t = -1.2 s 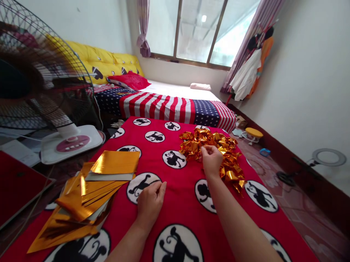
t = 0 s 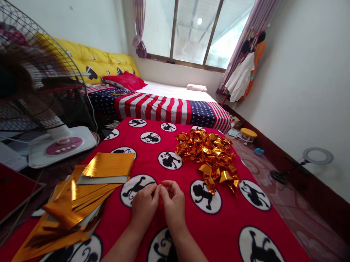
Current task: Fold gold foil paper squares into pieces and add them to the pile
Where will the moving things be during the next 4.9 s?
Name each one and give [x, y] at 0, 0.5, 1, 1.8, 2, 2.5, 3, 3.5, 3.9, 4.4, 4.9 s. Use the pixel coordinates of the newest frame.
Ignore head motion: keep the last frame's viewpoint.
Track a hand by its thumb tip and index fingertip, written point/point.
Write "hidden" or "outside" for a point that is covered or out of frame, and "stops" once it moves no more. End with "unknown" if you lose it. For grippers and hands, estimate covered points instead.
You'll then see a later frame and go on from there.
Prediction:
folded gold foil ingot: hidden hidden hidden [201, 133] [199, 132] [205, 133] [195, 129] hidden hidden hidden hidden
left hand: [159, 186]/[159, 196] [169, 162]/[170, 170] [202, 141]/[203, 140] [198, 131]/[196, 134] [196, 130]/[194, 132] [204, 135]/[203, 135] [193, 129]/[191, 132] [177, 139]/[176, 139] [171, 131]/[172, 129] [163, 156]/[166, 154] [122, 166]/[110, 160]
right hand: [163, 186]/[163, 185] [174, 186]/[174, 185] [181, 185]/[177, 184] [175, 186]/[171, 186] [175, 186]/[171, 185] [174, 187]/[169, 187] [173, 186]/[169, 186] [171, 186]/[166, 187] [170, 187]/[165, 188] [171, 186]/[169, 186] [169, 187]/[168, 187]

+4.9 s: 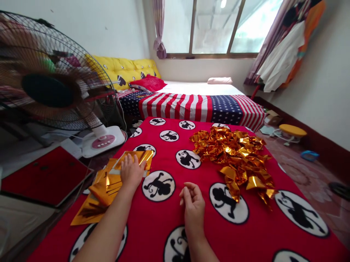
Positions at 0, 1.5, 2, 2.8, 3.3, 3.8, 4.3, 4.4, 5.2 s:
gold foil square with white back: [135, 159] [187, 208] [181, 183] [184, 176] [186, 180] [187, 184] [188, 185] stops
left hand: [143, 161]/[135, 155] [188, 204]/[190, 180] [176, 188]/[181, 177] [178, 185]/[182, 182] [180, 182]/[175, 174] [180, 181]/[180, 179] [181, 182]/[182, 181] [180, 182]/[182, 181] [179, 180]/[179, 188]
right hand: [186, 187]/[185, 186] [206, 182]/[205, 182] [198, 186]/[200, 171] [193, 189]/[190, 183] [193, 185]/[199, 179] [195, 184]/[193, 186] [196, 184]/[199, 195] [196, 184]/[199, 194] [199, 184]/[200, 190]

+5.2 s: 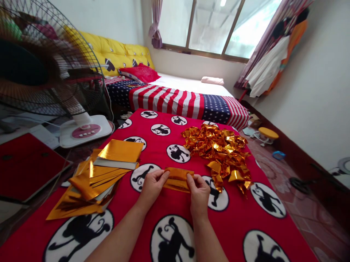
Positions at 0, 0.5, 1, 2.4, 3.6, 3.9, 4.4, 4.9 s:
left hand: [169, 172]/[169, 180] [168, 172]/[167, 180] [167, 172]/[163, 183] [166, 174]/[164, 172] unknown
right hand: [189, 176]/[188, 182] [189, 176]/[188, 181] [189, 177]/[188, 182] [184, 178]/[187, 178] [154, 174]/[171, 160] [156, 180]/[173, 164] [176, 196]/[182, 177] [176, 198]/[178, 179]

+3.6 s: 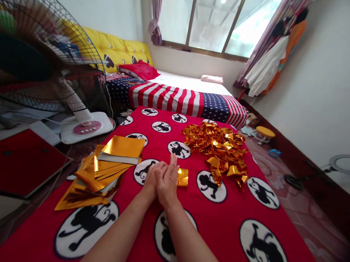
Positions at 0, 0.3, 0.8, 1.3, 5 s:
right hand: [157, 168]/[173, 155] [159, 174]/[174, 159] [177, 189]/[183, 172] [178, 192]/[179, 174] [160, 183]/[175, 166]

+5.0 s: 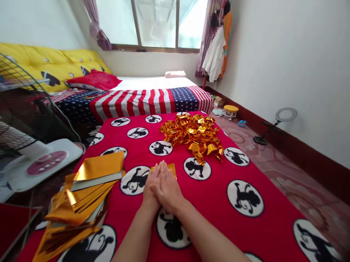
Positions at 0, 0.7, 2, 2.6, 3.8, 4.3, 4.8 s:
gold foil square with white back: [165, 172] [160, 173] [165, 168] [165, 166] [166, 163] [165, 172] [164, 169]
left hand: [166, 176]/[167, 164] [151, 177]/[149, 166] [163, 177]/[161, 172] [163, 174]/[159, 166] [158, 174]/[153, 162] [152, 184]/[162, 175] [157, 185]/[162, 185]
right hand: [149, 184]/[159, 163] [170, 183]/[173, 162] [166, 175]/[172, 162] [167, 172]/[172, 165] [177, 169]/[177, 168] [177, 175]/[174, 175] [179, 180]/[172, 180]

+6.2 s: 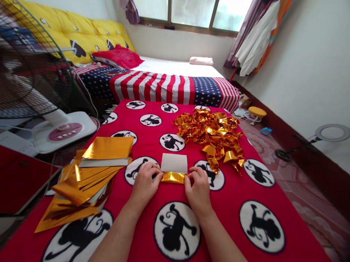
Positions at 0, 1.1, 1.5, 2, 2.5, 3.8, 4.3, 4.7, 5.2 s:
left hand: [161, 173]/[161, 177] [161, 173]/[160, 177] [161, 172]/[160, 177] [160, 173]/[161, 175] [166, 174]/[166, 175] [166, 176]/[166, 176] [166, 176]/[166, 176] [205, 202]/[204, 175] [195, 201]/[191, 169]
right hand: [189, 176]/[187, 181] [189, 175]/[187, 181] [188, 174]/[187, 181] [189, 175]/[188, 178] [188, 175]/[183, 176] [156, 186]/[171, 161] [174, 195]/[178, 172] [178, 195]/[176, 174] [180, 197]/[177, 174]

